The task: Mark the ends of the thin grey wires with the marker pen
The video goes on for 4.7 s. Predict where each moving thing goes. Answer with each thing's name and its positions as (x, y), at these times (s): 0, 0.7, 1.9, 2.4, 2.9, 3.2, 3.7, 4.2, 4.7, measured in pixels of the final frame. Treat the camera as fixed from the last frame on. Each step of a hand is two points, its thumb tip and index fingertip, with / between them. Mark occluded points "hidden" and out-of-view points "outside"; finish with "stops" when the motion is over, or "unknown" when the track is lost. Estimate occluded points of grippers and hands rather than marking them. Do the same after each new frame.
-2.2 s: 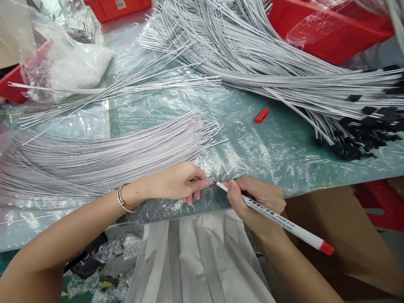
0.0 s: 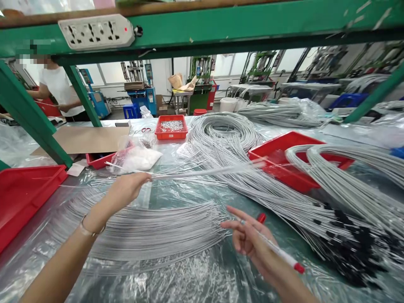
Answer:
white marker pen with red end: (275, 248) (341, 291) (256, 265) outside outside outside outside outside outside
small bunch of thin grey wires: hidden hidden (151, 228) (167, 261) (157, 264) (153, 267) (155, 263) (153, 264) (152, 266)
left hand: (145, 180)/(151, 179) (166, 191)/(163, 191) (186, 223)/(176, 234) (231, 267)/(223, 285) (232, 264)/(217, 284) (239, 284)/(232, 292) (242, 285)/(234, 296) (238, 289)/(229, 301) (239, 288)/(226, 301)
right hand: (243, 218)/(228, 208) (292, 239)/(276, 230) (238, 241)/(219, 227) (234, 256)/(224, 250) (244, 272)/(245, 245) (238, 276)/(250, 299) (238, 278)/outside stops

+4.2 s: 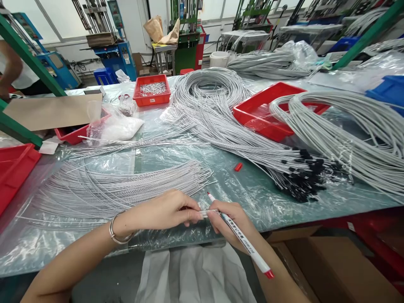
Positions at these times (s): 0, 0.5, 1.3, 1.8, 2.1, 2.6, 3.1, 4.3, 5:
white marker pen with red end: (241, 236) (239, 235) (236, 234) (238, 229) (237, 237) (241, 232) (247, 236) (248, 239) (266, 225)
left hand: (205, 217)/(198, 228) (206, 217)/(196, 228) (208, 203)/(204, 215) (213, 210)/(203, 225) (211, 201)/(203, 216) (214, 206)/(209, 219) (214, 220)/(205, 228) (213, 205)/(202, 220) (220, 214)/(204, 226)
right hand: (206, 210)/(214, 227) (206, 211)/(215, 227) (215, 208)/(213, 187) (216, 209)/(211, 201) (219, 211)/(219, 189) (216, 208)/(212, 195) (211, 209)/(222, 225) (222, 209)/(217, 189) (239, 193)/(230, 201)

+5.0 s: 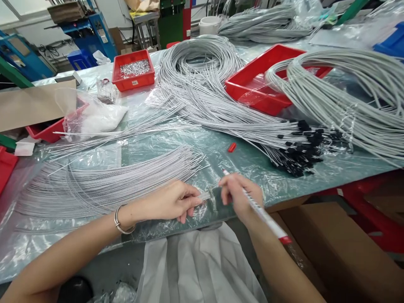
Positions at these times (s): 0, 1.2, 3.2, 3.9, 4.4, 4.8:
white marker pen with red end: (258, 208) (248, 221) (223, 258) (250, 199) (218, 203) (223, 203)
small bunch of thin grey wires: (120, 216) (128, 202) (165, 212) (213, 197) (111, 133) hidden
left hand: (209, 202)/(193, 215) (204, 204)/(193, 214) (226, 205)/(227, 221) (157, 212)/(159, 221) (104, 133)/(117, 132) (133, 128)/(132, 123)
right hand: (229, 178)/(221, 186) (216, 199)/(218, 210) (201, 196)/(198, 207) (232, 178)/(222, 194) (202, 194)/(194, 189) unknown

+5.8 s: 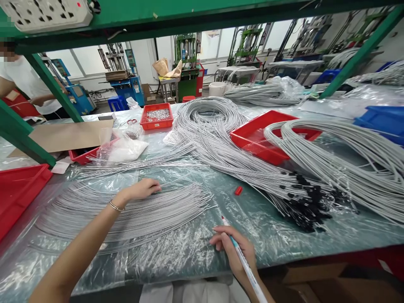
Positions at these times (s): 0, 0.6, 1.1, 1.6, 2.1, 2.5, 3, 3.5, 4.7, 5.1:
white marker pen with red end: (244, 262) (236, 253) (309, 263) (250, 275) (241, 280) (253, 277) (248, 277) (242, 280) (280, 284) (258, 276)
small bunch of thin grey wires: hidden (173, 234) (164, 245) (139, 246) (131, 249) (130, 253) (131, 252) (133, 245) (129, 239) (134, 238)
left hand: (163, 188)/(158, 194) (182, 235)/(175, 246) (191, 241)/(189, 258) (198, 235)/(195, 249) (204, 237)/(198, 251) (210, 251)/(207, 261) (215, 256)/(208, 264) (210, 237)/(205, 253) (212, 248)/(199, 258) (213, 250)/(203, 262)
right hand: (222, 232)/(213, 232) (211, 230)/(201, 222) (274, 221)/(276, 195) (232, 233)/(241, 209) (219, 243)/(216, 220) (214, 243)/(223, 264) (211, 242)/(222, 263) (219, 242)/(212, 217) (253, 246)/(244, 242) (225, 245)/(226, 258)

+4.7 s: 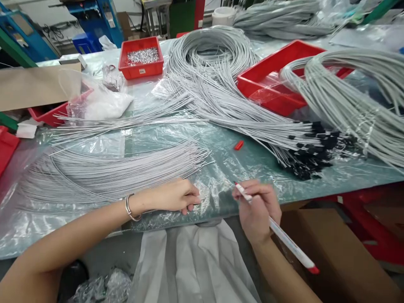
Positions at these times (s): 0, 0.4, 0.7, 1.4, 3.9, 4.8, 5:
white marker pen with red end: (276, 228) (250, 221) (247, 222) (248, 224) (269, 204) (231, 195) (235, 200)
small bunch of thin grey wires: (112, 202) (117, 202) (118, 200) (120, 199) (209, 190) (136, 125) hidden
left hand: (205, 201)/(191, 211) (206, 203)/(195, 213) (205, 202)/(196, 212) (206, 202)/(195, 211) (143, 197)/(154, 204) (147, 130)/(146, 128) (150, 155)/(144, 155)
right hand: (251, 196)/(241, 193) (218, 197)/(218, 208) (216, 197)/(218, 209) (217, 199)/(221, 213) (255, 187)/(233, 182) (217, 183)/(205, 179) (217, 184)/(206, 180)

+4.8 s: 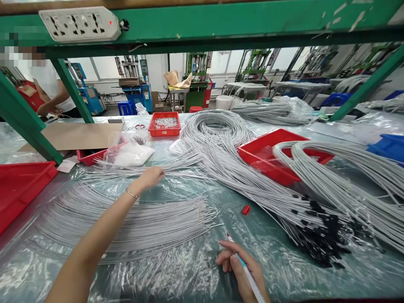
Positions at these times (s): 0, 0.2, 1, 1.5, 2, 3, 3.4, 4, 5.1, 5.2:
white marker pen with red end: (247, 272) (252, 280) (250, 282) (262, 301) outside outside outside outside outside outside
small bunch of thin grey wires: hidden hidden (141, 225) (181, 265) (145, 266) (134, 266) (136, 264) (134, 261) stops
left hand: (166, 180)/(165, 177) (165, 204)/(160, 203) (173, 219)/(171, 229) (213, 269)/(207, 284) (209, 268)/(198, 281) (225, 286)/(215, 301) (226, 274)/(212, 292) (220, 255)/(210, 275) (223, 275)/(206, 289) (221, 270)/(207, 286)
right hand: (231, 251)/(219, 244) (231, 254)/(219, 246) (222, 253)/(213, 243) (237, 261)/(227, 248) (239, 274)/(243, 241) (223, 273)/(234, 298) (231, 265)/(225, 270) (222, 269)/(223, 243) (222, 262)/(234, 287) (226, 260)/(225, 269)

